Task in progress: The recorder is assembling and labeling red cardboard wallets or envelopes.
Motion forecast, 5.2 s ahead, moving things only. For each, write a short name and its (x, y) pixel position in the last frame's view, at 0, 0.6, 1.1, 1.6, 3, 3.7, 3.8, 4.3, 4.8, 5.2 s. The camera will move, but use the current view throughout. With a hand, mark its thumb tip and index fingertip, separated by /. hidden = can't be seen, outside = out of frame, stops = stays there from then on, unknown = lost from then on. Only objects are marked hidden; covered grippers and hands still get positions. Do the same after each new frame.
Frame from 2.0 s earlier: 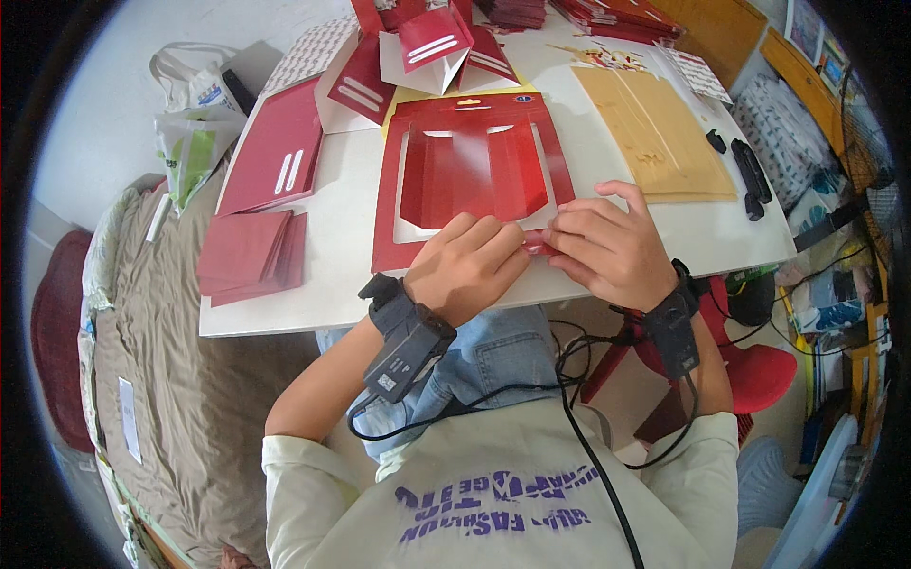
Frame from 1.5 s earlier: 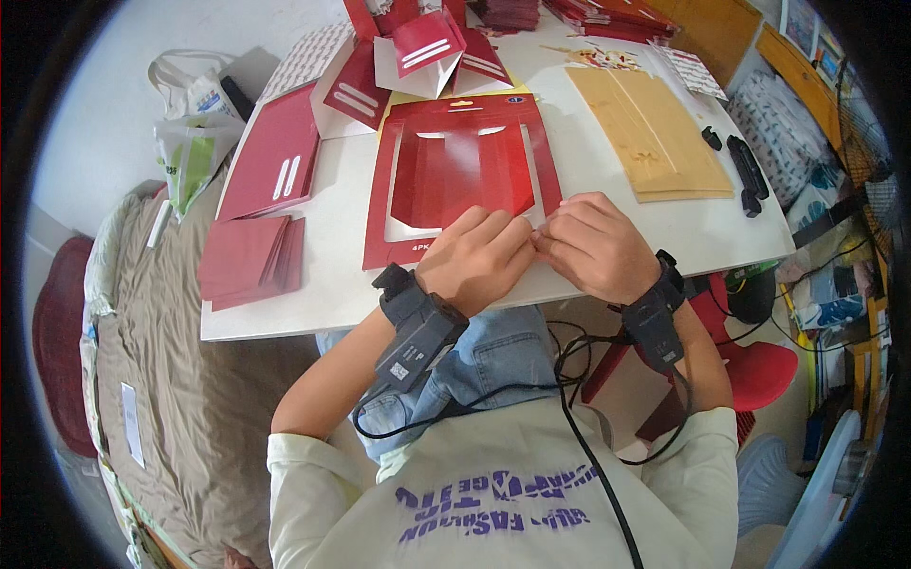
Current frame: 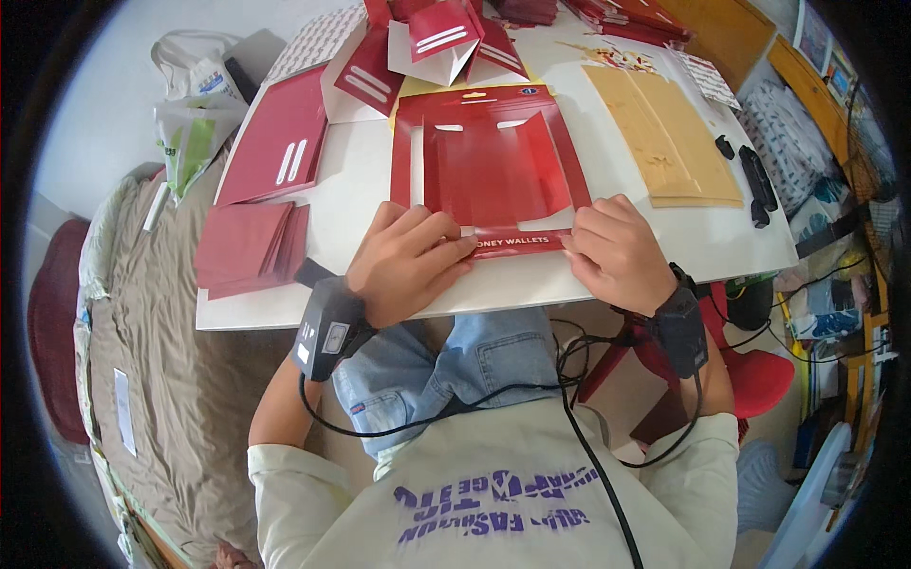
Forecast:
red windowed money-wallet package: (488, 168) (498, 174) (512, 172) (504, 175) (502, 172) (493, 165) (491, 160) (484, 158) stops
left hand: (464, 271)/(470, 245) (466, 275)/(468, 256) (457, 277)/(453, 265) (446, 298)/(453, 262) (452, 277)/(464, 270) (454, 273)/(458, 265) (453, 271)/(457, 265) (460, 260)/(464, 255) (471, 271)/(476, 264) (480, 271)/(487, 263)
right hand: (573, 251)/(582, 252) (549, 271)/(554, 265) (538, 266)/(541, 258) (540, 278)/(533, 267) (558, 270)/(549, 255) (591, 252)/(598, 253) (590, 251)/(596, 250) (597, 244)/(601, 246) (573, 260)/(571, 254) (542, 265)/(549, 263)

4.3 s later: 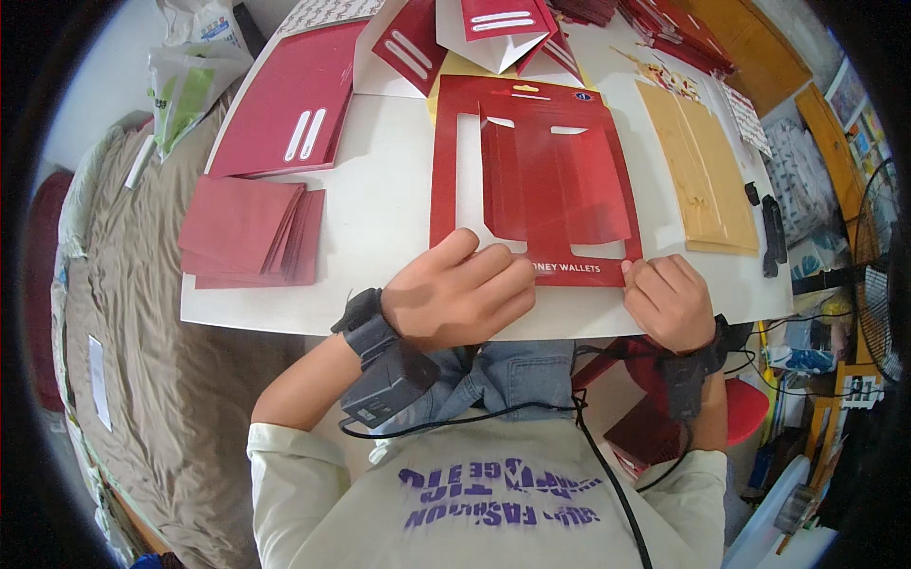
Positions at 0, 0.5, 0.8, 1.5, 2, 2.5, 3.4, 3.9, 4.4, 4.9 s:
red windowed money-wallet package: (535, 175) (533, 175) (533, 177) (539, 179) (528, 179) (534, 181) (539, 184) (531, 177) (543, 176) (571, 168)
left hand: (496, 286)/(503, 282) (505, 298)/(512, 292) (514, 298)/(523, 291) (508, 296)/(510, 290) (480, 296)/(483, 295) (450, 287)/(450, 288) (414, 291)/(431, 281) (492, 289)/(513, 278) (500, 295)/(515, 285) (469, 241)/(521, 251)
right hand: (629, 283)/(634, 287) (606, 298)/(607, 293) (577, 300)/(585, 299) (565, 296)/(571, 292) (600, 297)/(601, 289) (604, 298)/(606, 292) (621, 300)/(620, 292) (587, 298)/(591, 293) (578, 296)/(582, 292) (641, 249)/(638, 232)

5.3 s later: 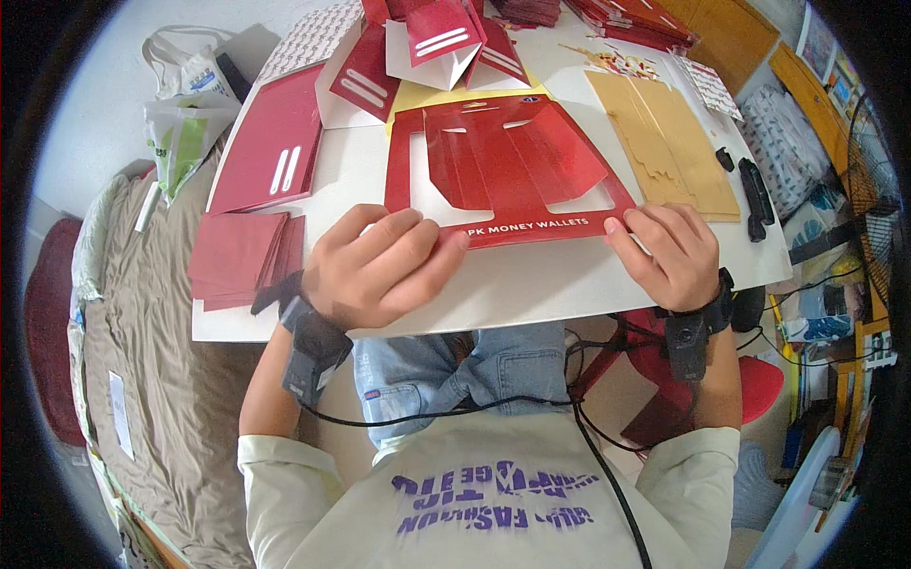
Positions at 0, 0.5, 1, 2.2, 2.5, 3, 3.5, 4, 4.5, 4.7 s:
red windowed money-wallet package: (503, 162) (493, 165) (477, 161) (468, 172) (481, 172) (491, 177) stops
left hand: (435, 251)/(462, 237) (414, 244)/(409, 213) (474, 237)/(511, 209) (491, 261)/(521, 230) (482, 277)/(505, 240) (371, 268)/(365, 281) (377, 270)/(363, 272) (363, 268)/(361, 267) (369, 280)/(374, 280) (358, 268)/(362, 271)
right hand: (621, 240)/(608, 225) (641, 236)/(647, 234) (615, 252)/(618, 240) (594, 259)/(593, 255) (613, 247)/(600, 219) (636, 239)/(621, 209) (638, 239)/(624, 209) (635, 239)/(636, 239) (640, 231)/(643, 238) (639, 233)/(644, 239)

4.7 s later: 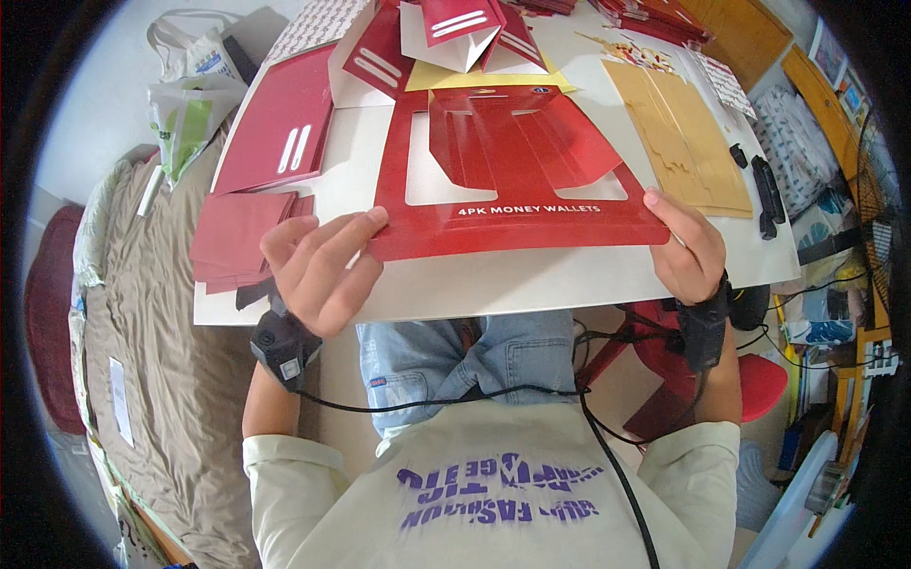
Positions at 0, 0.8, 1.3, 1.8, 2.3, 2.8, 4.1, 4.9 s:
red windowed money-wallet package: (515, 161) (510, 146) (506, 152) (497, 146) (497, 142) (498, 142) (506, 142) (514, 129)
left hand: (368, 250)/(374, 252) (452, 236)/(468, 200) (458, 254)/(478, 196) (456, 238)/(498, 190) (468, 238)/(504, 191) (473, 219)/(498, 184) (462, 219)/(511, 180) (444, 207)/(477, 165)
right hand: (656, 224)/(662, 230) (640, 219)/(645, 218) (636, 244)/(653, 217) (610, 218)/(609, 209) (611, 216)/(608, 198) (614, 219)/(604, 197) (656, 179)/(657, 171) (662, 167)/(665, 155)

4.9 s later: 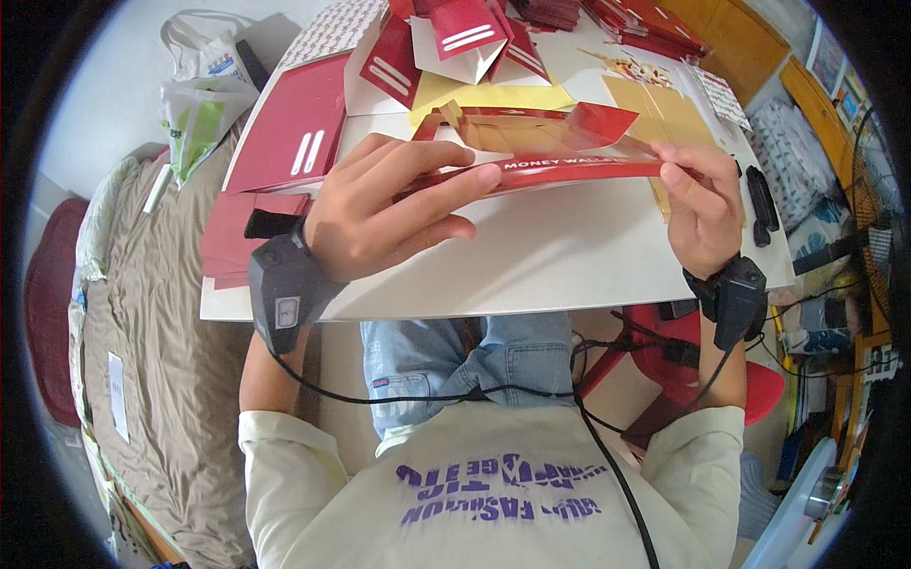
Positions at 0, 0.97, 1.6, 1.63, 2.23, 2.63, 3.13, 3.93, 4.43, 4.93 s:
red windowed money-wallet package: (518, 139) (529, 146) (528, 149) (529, 151) (541, 140) (543, 144) (529, 161) (520, 157) (520, 151) (514, 152)
left hand: (452, 210)/(484, 171) (422, 205)/(445, 174) (418, 196)/(441, 177) (417, 197)/(442, 178) (420, 184)/(440, 174) (443, 202)/(452, 186) (437, 220)/(418, 232) (433, 225)/(478, 217) (434, 217)/(475, 208) (428, 208)/(470, 186)
right hand: (656, 175)/(656, 163) (666, 174)/(672, 162) (667, 174)/(672, 162) (668, 176)/(672, 163) (669, 171)/(677, 159) (670, 175)/(674, 165) (633, 230)/(641, 222) (625, 227)/(625, 221) (623, 225)/(623, 214) (636, 208)/(620, 191)

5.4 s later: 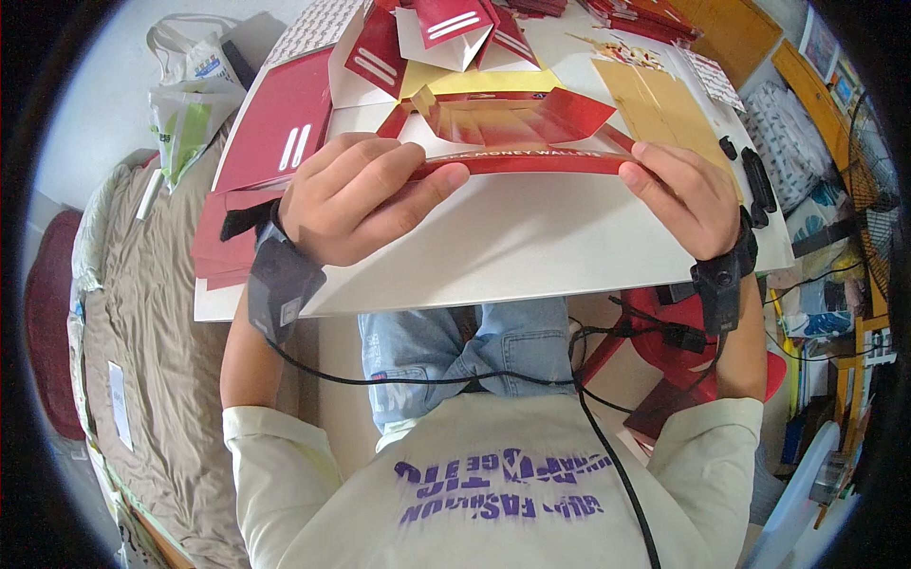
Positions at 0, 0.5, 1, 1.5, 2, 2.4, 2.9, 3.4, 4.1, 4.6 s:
red windowed money-wallet package: (503, 131) (502, 133) (495, 133) (506, 146) (510, 167) (505, 192) (508, 219) (499, 216) (503, 208) (503, 193)
left hand: (412, 197)/(456, 164) (426, 202)/(488, 174) (421, 217)/(463, 187) (401, 233)/(424, 209) (434, 259)/(465, 246) (450, 296)/(480, 291) (453, 339)/(488, 333) (447, 339)/(483, 329) (450, 336)/(486, 324) (452, 312)/(488, 305)
right hand: (640, 187)/(619, 162) (629, 185)/(620, 159) (619, 184)/(627, 167) (633, 197)/(634, 188) (633, 234)/(630, 232) (617, 246)/(610, 194) (519, 102)/(516, 99) (542, 93)/(536, 87) (519, 98)/(523, 89) (520, 95)/(518, 86)

